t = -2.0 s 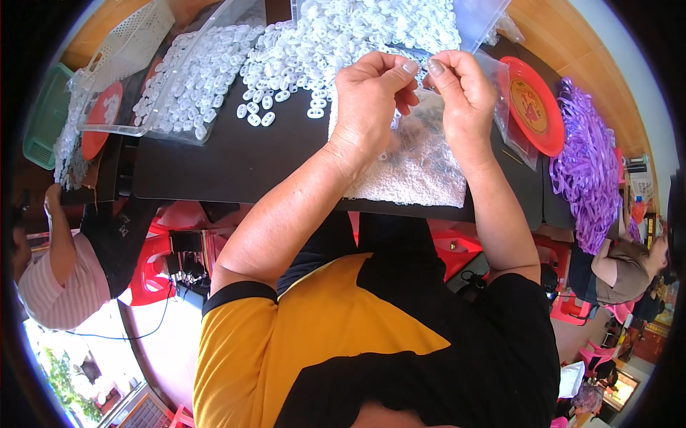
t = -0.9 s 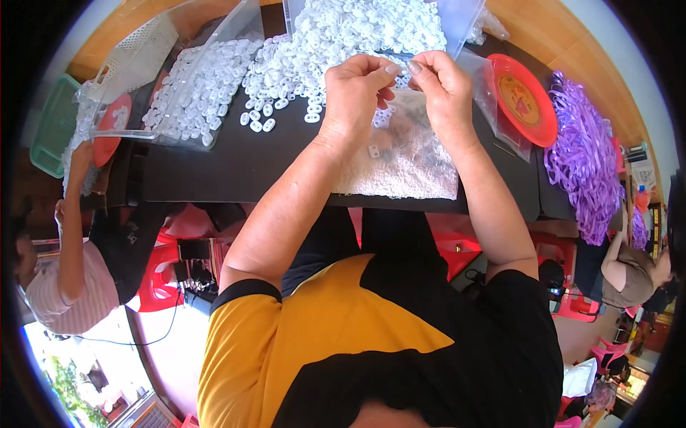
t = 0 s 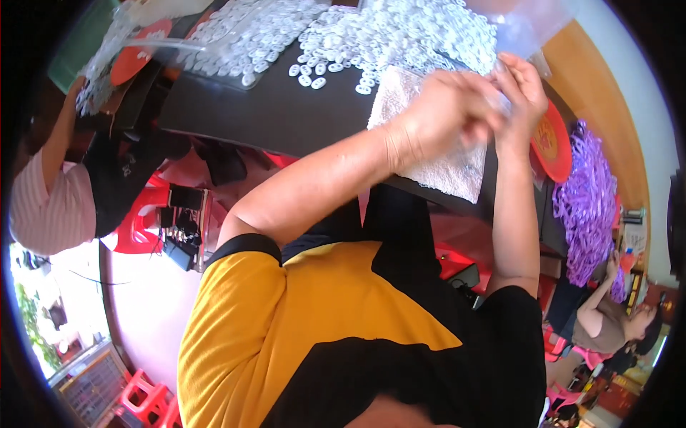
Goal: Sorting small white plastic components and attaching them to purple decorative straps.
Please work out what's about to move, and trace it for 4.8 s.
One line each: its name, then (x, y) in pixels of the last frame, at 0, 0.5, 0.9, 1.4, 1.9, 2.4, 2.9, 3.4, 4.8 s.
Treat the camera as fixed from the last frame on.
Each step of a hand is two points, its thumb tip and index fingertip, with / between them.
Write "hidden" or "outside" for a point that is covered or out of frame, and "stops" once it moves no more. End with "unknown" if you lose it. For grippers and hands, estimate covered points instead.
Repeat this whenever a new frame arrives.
white oval plastic shell: hidden (361, 88) (369, 85) (437, 71) (476, 71) (474, 73) (468, 73) (465, 70) (471, 88)
small white plastic insert: (503, 104) (497, 111) (492, 118) (485, 127) (466, 70) (464, 69) (462, 70) hidden hidden
left hand: (497, 102)/(496, 106) outside outside (471, 133)/(474, 142) (464, 71)/(458, 75) (461, 68)/(456, 74) (461, 71)/(458, 75) (458, 69)/(455, 74) (478, 98)/(473, 84)
right hand: (500, 67)/(502, 58) (376, 88)/(373, 88) (376, 83)/(367, 81) (437, 71)/(435, 63) (484, 72)/(479, 60) (481, 74)/(476, 63) (476, 76)/(474, 63) (479, 72)/(471, 67) (482, 86)/(471, 94)

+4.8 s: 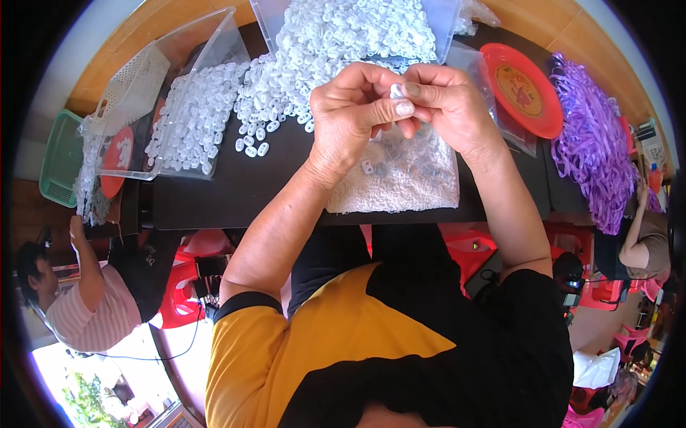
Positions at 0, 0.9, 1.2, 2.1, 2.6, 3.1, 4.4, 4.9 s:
white oval plastic shell: (398, 92) (392, 96) (396, 87) (377, 104) hidden hidden hidden hidden
left hand: (408, 100)/(399, 85) (406, 103)/(394, 89) (412, 100)/(399, 82) (388, 108)/(375, 98) (72, 102)/(86, 50) outside (369, 132)/(370, 138) (360, 109)/(372, 121)
right hand: (407, 84)/(402, 98) (407, 89)/(400, 106) (411, 76)/(401, 93) (408, 90)/(393, 98) (419, 52)/(417, 70) (416, 51)/(412, 61) (409, 68)/(410, 73) (380, 109)/(376, 106)

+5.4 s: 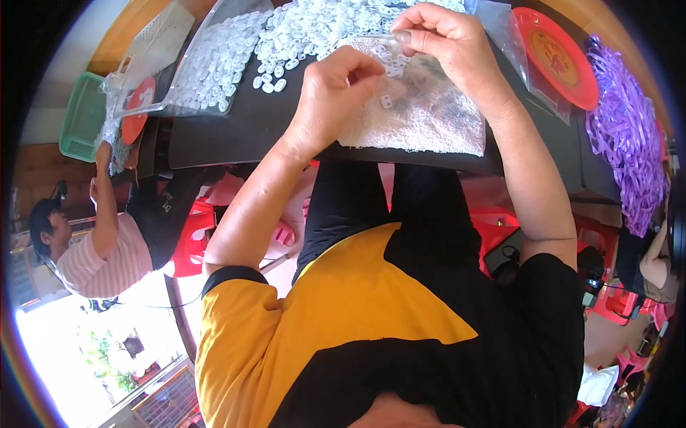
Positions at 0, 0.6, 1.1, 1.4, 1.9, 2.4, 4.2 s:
small white plastic insert: (386, 102) hidden hidden hidden (393, 32) (391, 2) (387, 20)
left hand: (382, 82)/(378, 72) (375, 96)/(378, 90) (368, 103)/(374, 95) (352, 92)/(357, 85) (381, 27)/(386, 31) (391, 6)/(394, 10) (385, 20)/(389, 24)
right hand: (401, 40)/(397, 38) (391, 32)/(392, 30) (386, 32)/(388, 32) (390, 28)/(390, 26) (399, 13)/(396, 16) outside (402, 21)/(405, 15)

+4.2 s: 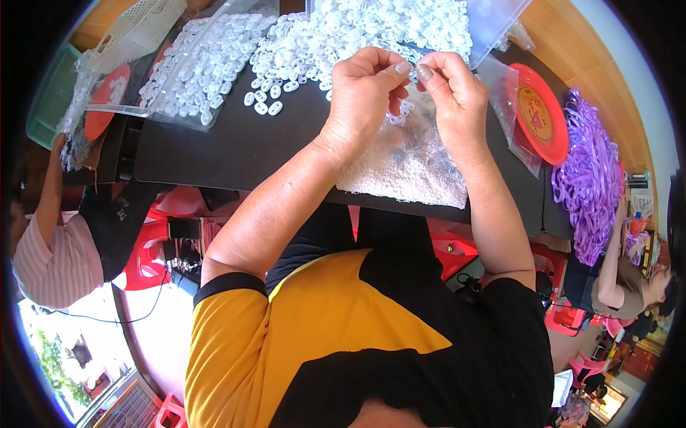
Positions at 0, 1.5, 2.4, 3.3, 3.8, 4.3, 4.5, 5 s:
white oval plastic shell: hidden hidden (413, 24) (389, 71) hidden hidden hidden hidden
left hand: (406, 66)/(407, 70) (395, 66)/(396, 70) (382, 58)/(383, 62) (369, 45)/(371, 47) (361, 38)/(369, 40) (365, 40)/(373, 42) (359, 38)/(368, 38) (365, 41)/(372, 42)
right hand: (420, 71)/(425, 66) (410, 73)/(409, 69) (412, 30)/(409, 20) (395, 66)/(390, 63) (372, 88)/(370, 86) (370, 88)/(370, 91) (366, 85)/(361, 84) (365, 82)/(361, 76)

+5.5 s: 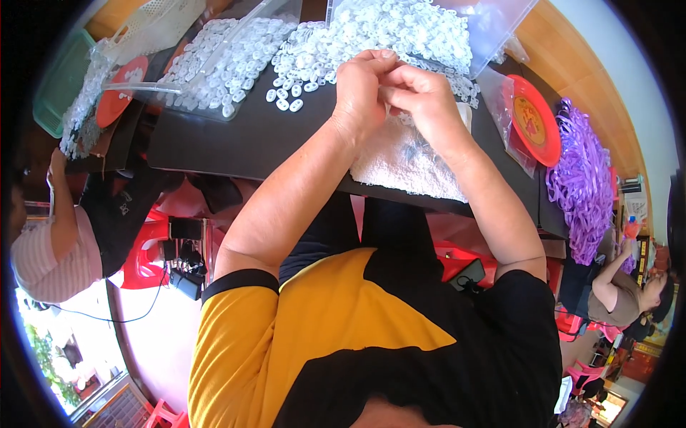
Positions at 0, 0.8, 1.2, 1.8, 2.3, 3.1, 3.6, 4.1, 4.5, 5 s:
white oval plastic shell: hidden (431, 61) (421, 68) (428, 66) (434, 65) (429, 63) (421, 65) (421, 68) stops
left hand: (389, 57)/(393, 58) (405, 63)/(407, 70) (405, 66)/(409, 72) (411, 74)/(414, 80) stops
right hand: (382, 93)/(379, 89) (437, 61)/(434, 61) (428, 69)/(425, 65) (422, 71)/(418, 68) (439, 65)/(435, 61) (436, 67)/(432, 56) (430, 71)/(425, 59) (434, 71)/(425, 65) (432, 70)/(425, 71) (425, 71)/(422, 76)

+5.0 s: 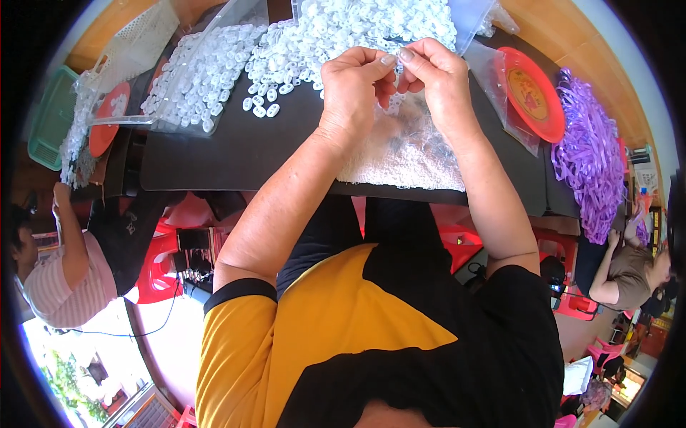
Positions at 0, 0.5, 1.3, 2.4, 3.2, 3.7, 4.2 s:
white oval plastic shell: (398, 58) (474, 97) (482, 127) (488, 120) (450, 116) (448, 106) hidden
left hand: (388, 57)/(391, 64) (379, 49)/(386, 55) (389, 58)/(392, 62) (414, 73)/(416, 70) (445, 128)/(449, 110) (445, 117)/(443, 103) (118, 43)/(127, 28)
right hand: (402, 54)/(400, 60) (478, 95)/(482, 94) (487, 129)/(493, 128) (487, 121)/(490, 132) (460, 111)/(454, 119) (457, 102)/(447, 109) (473, 102)/(465, 114)

